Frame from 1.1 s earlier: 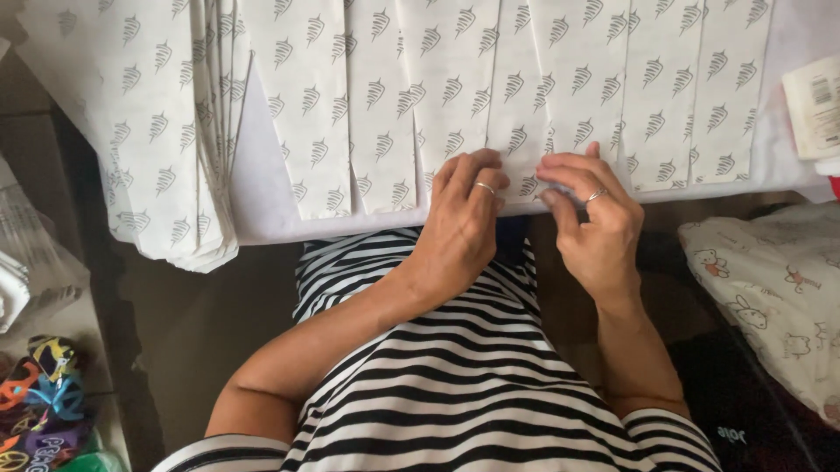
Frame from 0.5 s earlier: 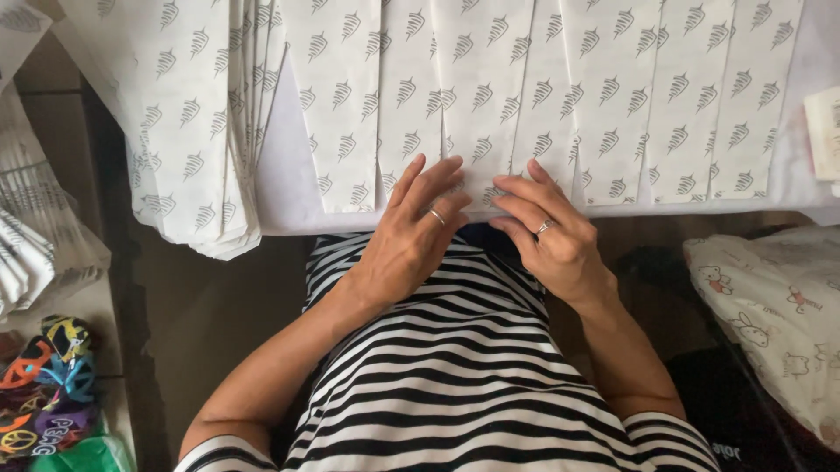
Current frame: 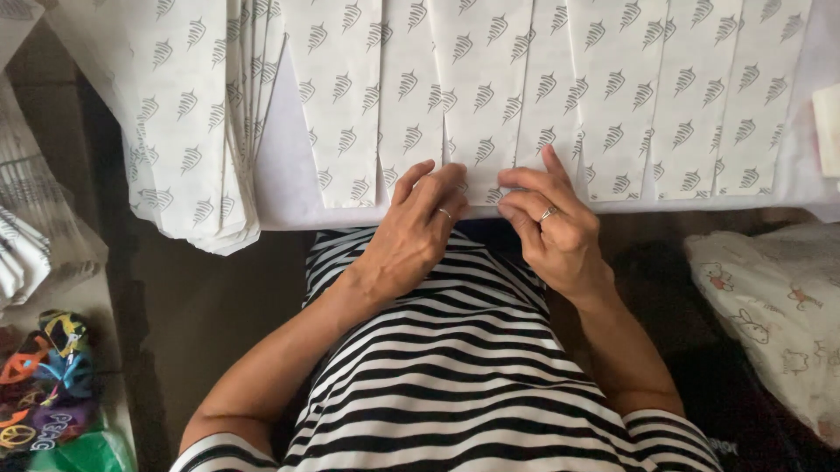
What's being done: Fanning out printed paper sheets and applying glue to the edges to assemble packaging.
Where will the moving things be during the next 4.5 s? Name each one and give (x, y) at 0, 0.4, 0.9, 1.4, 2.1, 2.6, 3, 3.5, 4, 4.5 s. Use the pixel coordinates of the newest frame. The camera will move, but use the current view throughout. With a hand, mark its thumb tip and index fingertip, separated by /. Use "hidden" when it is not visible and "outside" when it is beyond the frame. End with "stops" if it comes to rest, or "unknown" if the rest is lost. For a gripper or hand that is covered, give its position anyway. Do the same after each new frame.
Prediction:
white leaf-printed paper sleeve: (412, 98) (412, 98) (412, 98) (412, 98) (407, 108) (404, 110) (402, 112) (399, 111) (390, 114) (390, 114)
left hand: (466, 202)/(457, 200) (463, 199)/(454, 198) (479, 198)/(460, 185) (451, 197)/(455, 194) (389, 215)/(386, 205) (386, 208)/(379, 213) (388, 210)/(371, 205) (413, 201)/(379, 187) (328, 216)/(333, 200) (300, 223)/(297, 212)
right hand: (495, 198)/(503, 200) (486, 193)/(499, 183) (492, 193)/(495, 181) (477, 193)/(489, 177) (418, 213)/(420, 202) (414, 202)/(427, 208) (404, 198)/(416, 189) (411, 201)/(410, 184) (405, 197)/(387, 184) (340, 215)/(337, 205)

